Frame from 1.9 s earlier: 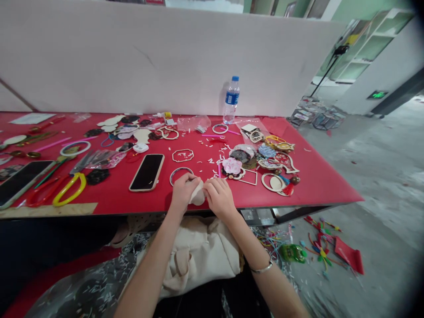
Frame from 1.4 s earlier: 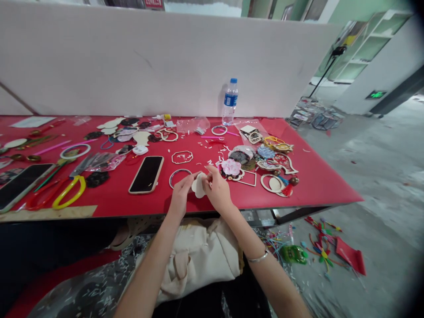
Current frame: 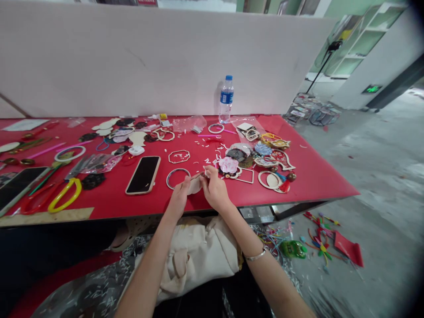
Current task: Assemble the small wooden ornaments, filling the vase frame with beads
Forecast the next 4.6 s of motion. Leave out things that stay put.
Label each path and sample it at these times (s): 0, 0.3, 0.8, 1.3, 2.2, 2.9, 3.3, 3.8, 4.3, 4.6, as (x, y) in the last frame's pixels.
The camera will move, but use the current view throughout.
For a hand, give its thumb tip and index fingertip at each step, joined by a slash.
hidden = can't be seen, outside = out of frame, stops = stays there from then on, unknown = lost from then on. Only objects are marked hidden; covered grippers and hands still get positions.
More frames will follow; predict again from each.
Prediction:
flower-shaped wooden piece: (195, 185) (196, 185) (195, 186) (197, 186) (197, 186) (194, 183) (194, 182) (204, 177) (207, 175) (207, 179)
left hand: (190, 176)/(202, 175) (190, 177)/(203, 177) (191, 177)/(203, 178) (194, 178)/(204, 177) (196, 181)/(203, 177) (182, 174)/(191, 175) (185, 174)/(193, 176) (188, 174)/(194, 178) (182, 173)/(195, 174) (185, 174)/(192, 172)
right hand: (203, 177)/(204, 168) (204, 177)/(204, 169) (203, 178)/(204, 170) (205, 177)/(206, 170) (205, 180)/(204, 170) (210, 174)/(212, 164) (204, 175)/(209, 166) (214, 170)/(220, 164) (219, 169)/(223, 164) (219, 169)/(223, 164)

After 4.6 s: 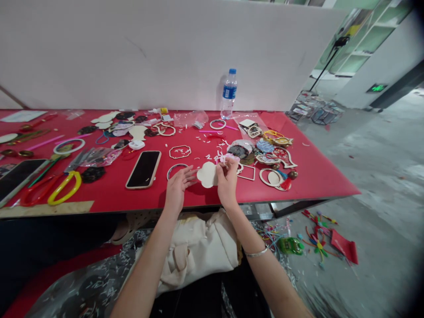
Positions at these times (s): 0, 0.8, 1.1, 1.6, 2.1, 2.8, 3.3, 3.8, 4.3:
flower-shaped wooden piece: (208, 175) (206, 178) (204, 180) (204, 181) (203, 184) (204, 184) (201, 182) (199, 183) (199, 185)
left hand: (186, 170)/(193, 167) (194, 174)/(195, 167) (200, 181)/(197, 168) (192, 172)/(195, 171) (192, 172)/(198, 171) (205, 181)/(201, 169) (201, 181)/(201, 176) (203, 182)/(203, 174) (203, 184)/(206, 176)
right hand: (220, 165)/(224, 160) (217, 167)/(220, 161) (213, 168)/(217, 162) (213, 169)/(217, 162) (209, 170)/(212, 163) (208, 171)/(213, 162) (205, 173)/(204, 176) (202, 176)/(200, 178) (203, 176)/(204, 178)

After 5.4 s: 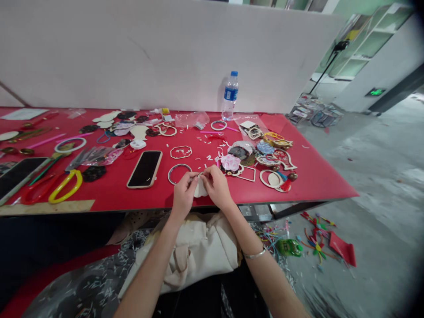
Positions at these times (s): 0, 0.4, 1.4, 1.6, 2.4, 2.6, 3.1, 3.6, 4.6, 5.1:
left hand: (198, 178)/(200, 176) (194, 176)/(195, 175) (193, 175)/(200, 172) (193, 175)/(202, 172) (198, 176)/(204, 176) (198, 176)/(205, 175) (199, 177)/(205, 175) (200, 177)/(207, 173) (202, 178)/(209, 174) (204, 179)/(211, 174)
right hand: (203, 176)/(203, 178) (200, 179)/(200, 183) (201, 178)/(201, 168) (200, 178)/(203, 167) (203, 176)/(201, 167) (204, 176)/(202, 168) (203, 177)/(202, 169) (205, 176)/(205, 167) (207, 179)/(206, 170) (206, 181)/(206, 173)

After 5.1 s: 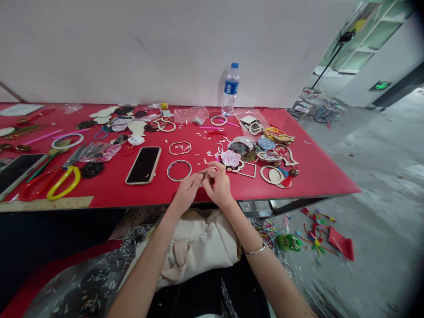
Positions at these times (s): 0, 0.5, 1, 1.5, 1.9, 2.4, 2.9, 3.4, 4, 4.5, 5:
flower-shaped wooden piece: (203, 178) (196, 176) (195, 176) (195, 177) (195, 177) (197, 179) (197, 180) (197, 182) (194, 181) (194, 184) (197, 177)
left hand: (204, 176)/(211, 170) (186, 168)/(192, 172) (185, 167)/(191, 170) (187, 167)/(191, 172) (182, 165)/(192, 170) (200, 175)/(197, 169) (200, 176)/(197, 171) (199, 173)/(197, 174) (194, 171)/(193, 173) (197, 171)/(194, 175) (199, 176)/(198, 166)
right hand: (206, 177)/(206, 169) (214, 169)/(218, 159) (207, 169)/(207, 158) (204, 171)/(206, 159) (204, 171)/(207, 158) (206, 170)/(206, 171) (205, 172)/(204, 174) (203, 172)/(203, 173) (200, 173)/(200, 172) (198, 175)/(198, 178) (203, 169)/(206, 167)

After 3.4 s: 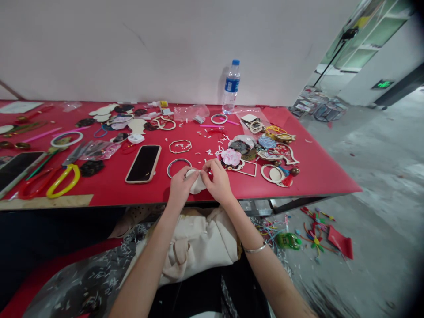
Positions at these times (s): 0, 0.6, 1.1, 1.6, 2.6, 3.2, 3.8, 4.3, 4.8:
left hand: (199, 171)/(197, 173) (194, 170)/(193, 171) (197, 170)/(194, 174) (199, 174)/(199, 164) (202, 177)/(202, 164) stops

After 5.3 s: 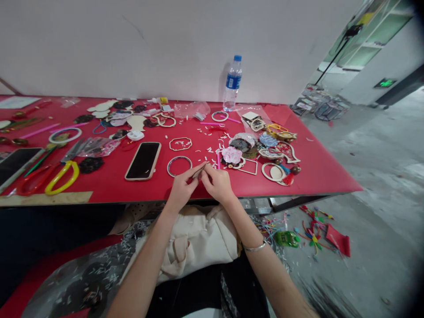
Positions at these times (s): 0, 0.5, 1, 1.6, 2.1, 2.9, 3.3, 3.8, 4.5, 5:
flower-shaped wooden piece: (198, 172) (198, 173) (198, 173) (198, 173) (198, 173) (198, 176) (199, 179) stops
left hand: (200, 177)/(204, 162) (200, 177)/(204, 163) (200, 177)/(204, 162) (199, 178)/(204, 163) (201, 177)/(205, 163) (198, 173)/(196, 165) (199, 172)/(197, 167) (199, 172)/(197, 167) (198, 172)/(197, 167) (201, 174)/(199, 170)
right hand: (203, 172)/(204, 178) (203, 171)/(203, 177) (203, 172)/(204, 178) (202, 173)/(203, 179) (204, 172)/(205, 179) (213, 164)/(214, 167) (208, 166)/(201, 163) (208, 168)/(202, 168) (209, 167)/(206, 165) (207, 167)/(206, 166)

